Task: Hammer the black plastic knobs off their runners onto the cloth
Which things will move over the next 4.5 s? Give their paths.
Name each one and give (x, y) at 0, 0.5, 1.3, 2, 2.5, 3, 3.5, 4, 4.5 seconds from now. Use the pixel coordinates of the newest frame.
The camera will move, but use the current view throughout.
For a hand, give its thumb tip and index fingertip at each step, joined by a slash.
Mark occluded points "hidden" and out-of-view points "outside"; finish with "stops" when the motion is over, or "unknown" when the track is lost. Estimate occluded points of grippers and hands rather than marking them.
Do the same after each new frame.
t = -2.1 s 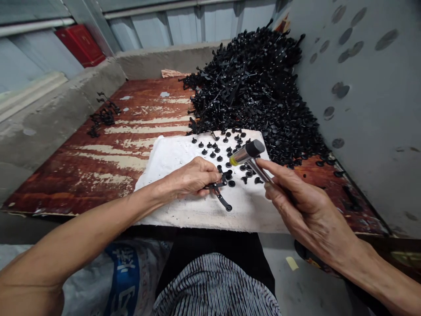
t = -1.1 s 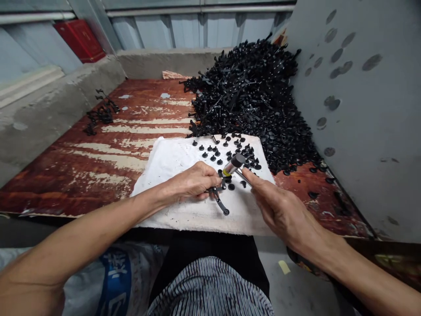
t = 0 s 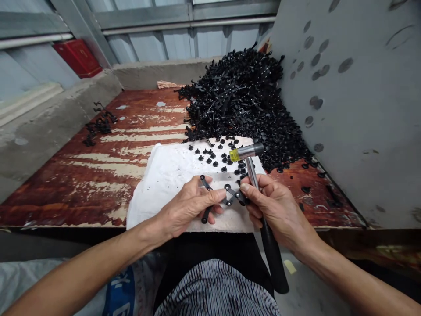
small mallet with yellow tip and black handle: (260, 204) (271, 204) (269, 203) (267, 202) (267, 203) (267, 203) (274, 191) (254, 190) (252, 191)
black plastic cross-shaped runner: (224, 197) (216, 186) stops
left hand: (228, 190)/(215, 181) (218, 183)/(212, 182) (220, 182)/(212, 180) stops
right hand: (237, 181)/(243, 186) (256, 185)/(256, 190) (254, 185)/(254, 191) (253, 187)/(247, 190) (254, 187)/(249, 193) (253, 188)/(247, 192) (270, 200)/(257, 169) (271, 207)/(247, 176) (268, 208)/(246, 177)

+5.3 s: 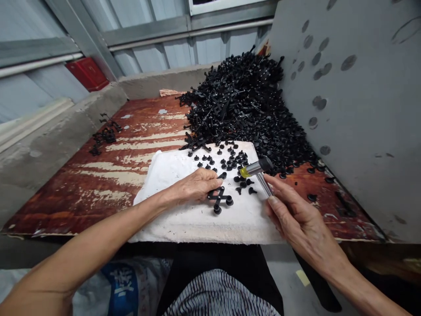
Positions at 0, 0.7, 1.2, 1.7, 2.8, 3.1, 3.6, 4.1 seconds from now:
small mallet with yellow tip and black handle: (277, 205) (276, 206) (262, 193) (251, 178) (255, 175) (261, 175) (261, 185) (250, 202)
black plastic cross-shaped runner: (218, 193) (219, 191) (216, 190) (215, 191) (214, 190) (215, 190) (217, 202) (212, 195)
left hand: (228, 180)/(215, 189) (227, 178)/(216, 185) (220, 181)/(214, 188) (220, 180)/(213, 187) (219, 180)/(211, 185) (221, 182)/(212, 187) (229, 189)/(218, 198) (213, 185)/(209, 203)
right hand: (269, 196)/(262, 177) (269, 199)/(261, 178) (263, 193)/(247, 172) (257, 183)/(236, 159) (256, 181)/(237, 153) (257, 183)/(237, 155) (237, 177)/(234, 174) (229, 184)/(239, 196)

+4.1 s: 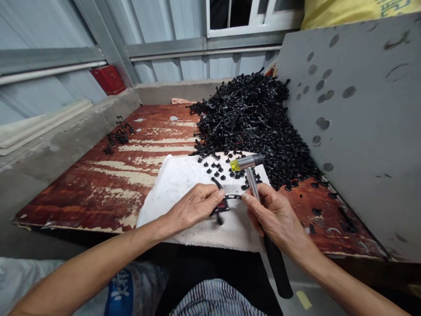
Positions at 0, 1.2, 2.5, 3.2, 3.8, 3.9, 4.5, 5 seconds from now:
small mallet with yellow tip and black handle: (261, 209) (268, 208) hidden (270, 177) (289, 180) (288, 181) (288, 183) (303, 181)
black plastic cross-shaped runner: (224, 200) (215, 188) (211, 187) (197, 177) hidden hidden hidden hidden
black plastic cross-shaped runner: hidden hidden hidden hidden hidden hidden (221, 116) (230, 109)
left hand: (226, 190)/(219, 208) (219, 181)/(218, 189) (219, 183)/(213, 189) (199, 167)/(195, 174) (205, 151)/(205, 149) (203, 147)/(201, 144) (224, 106)/(222, 106) (230, 99)/(231, 100)
right hand: (241, 191)/(249, 202) (255, 194)/(258, 207) unknown

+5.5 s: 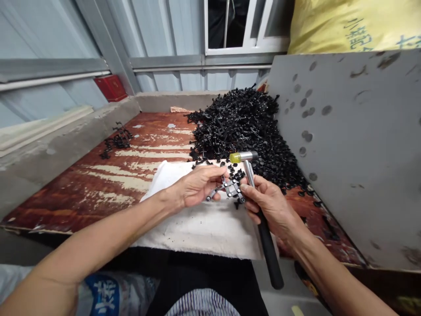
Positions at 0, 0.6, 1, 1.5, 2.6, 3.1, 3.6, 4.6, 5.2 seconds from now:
small mallet with yellow tip and black handle: (257, 200) (235, 205) (233, 204) (232, 202) (228, 203) (210, 162) (204, 164) (229, 190) (230, 202)
black plastic cross-shaped runner: (227, 188) (182, 172) (182, 166) (183, 167) (184, 166) (184, 164) (184, 164) hidden (191, 174)
left hand: (231, 172)/(229, 178) (188, 171)/(186, 170) (186, 164)/(184, 164) stops
right hand: (237, 184)/(244, 186) (221, 193)/(227, 197) (221, 194)/(227, 199) (220, 193)/(226, 198) (219, 194)/(219, 199) (208, 168)/(197, 153) (205, 165)/(197, 155) (218, 176)/(221, 166) (222, 192)/(223, 183)

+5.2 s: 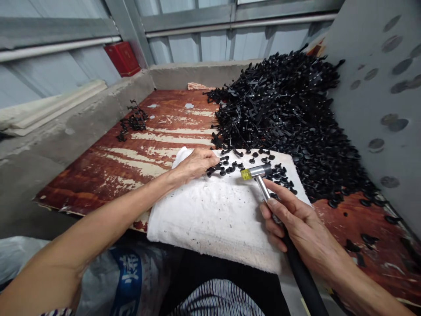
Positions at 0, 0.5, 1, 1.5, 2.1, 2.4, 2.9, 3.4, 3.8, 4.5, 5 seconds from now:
small mallet with yellow tip and black handle: (274, 209) (273, 210) (260, 178) (266, 154) (245, 167) (262, 179) (260, 202) (257, 200) (252, 206) (265, 198) (271, 198)
black plastic cross-shaped runner: (217, 165) (218, 166) (218, 165) (218, 165) (216, 165) (225, 174) (224, 179) (227, 175) (224, 185) (229, 200) (229, 190)
left hand: (219, 161)/(215, 167) (218, 162)/(215, 167) (217, 161)/(213, 167) (218, 161)/(213, 168) (217, 162)/(211, 168) (228, 170)/(217, 177) (222, 175)/(222, 190) (231, 178)/(228, 180) (232, 183)/(226, 184) (221, 190)/(221, 193) (215, 175)/(211, 177)
right hand: (267, 196)/(259, 181) (265, 197)/(260, 182) (259, 179)/(245, 158) (259, 164)/(242, 136) (253, 171)/(237, 149) (237, 164)/(239, 165) (241, 181)/(246, 184) (241, 181)/(245, 185) (235, 187)/(240, 192) (245, 179)/(256, 179) (250, 177)/(262, 181)

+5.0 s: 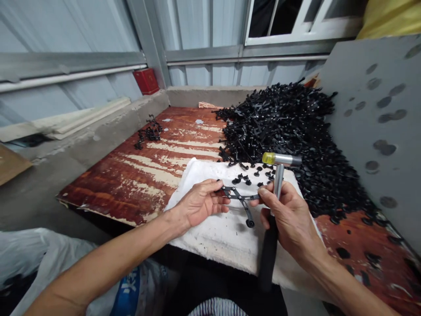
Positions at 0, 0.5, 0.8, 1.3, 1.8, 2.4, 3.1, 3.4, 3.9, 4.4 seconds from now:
small mallet with yellow tip and black handle: (275, 205) (266, 210) (271, 207) (266, 195) (278, 214) (278, 218) (277, 218) (276, 207) (272, 181) (261, 186)
black plastic cross-shaped runner: (237, 197) (231, 196) (219, 194) (223, 190) (224, 188) stops
left hand: (225, 183)/(221, 185) (228, 183)/(226, 186) (224, 182)/(218, 186) (224, 178)/(222, 181) (227, 176)/(225, 179) (229, 177)/(228, 180) stops
right hand: (256, 186)/(267, 190) (248, 191)/(258, 196) (257, 192)/(256, 194) (263, 196)/(250, 186) (269, 207)/(258, 195) (269, 210)/(259, 197) (270, 210)/(258, 198) (270, 204)/(260, 186) (269, 187)/(255, 160) (263, 192)/(246, 169)

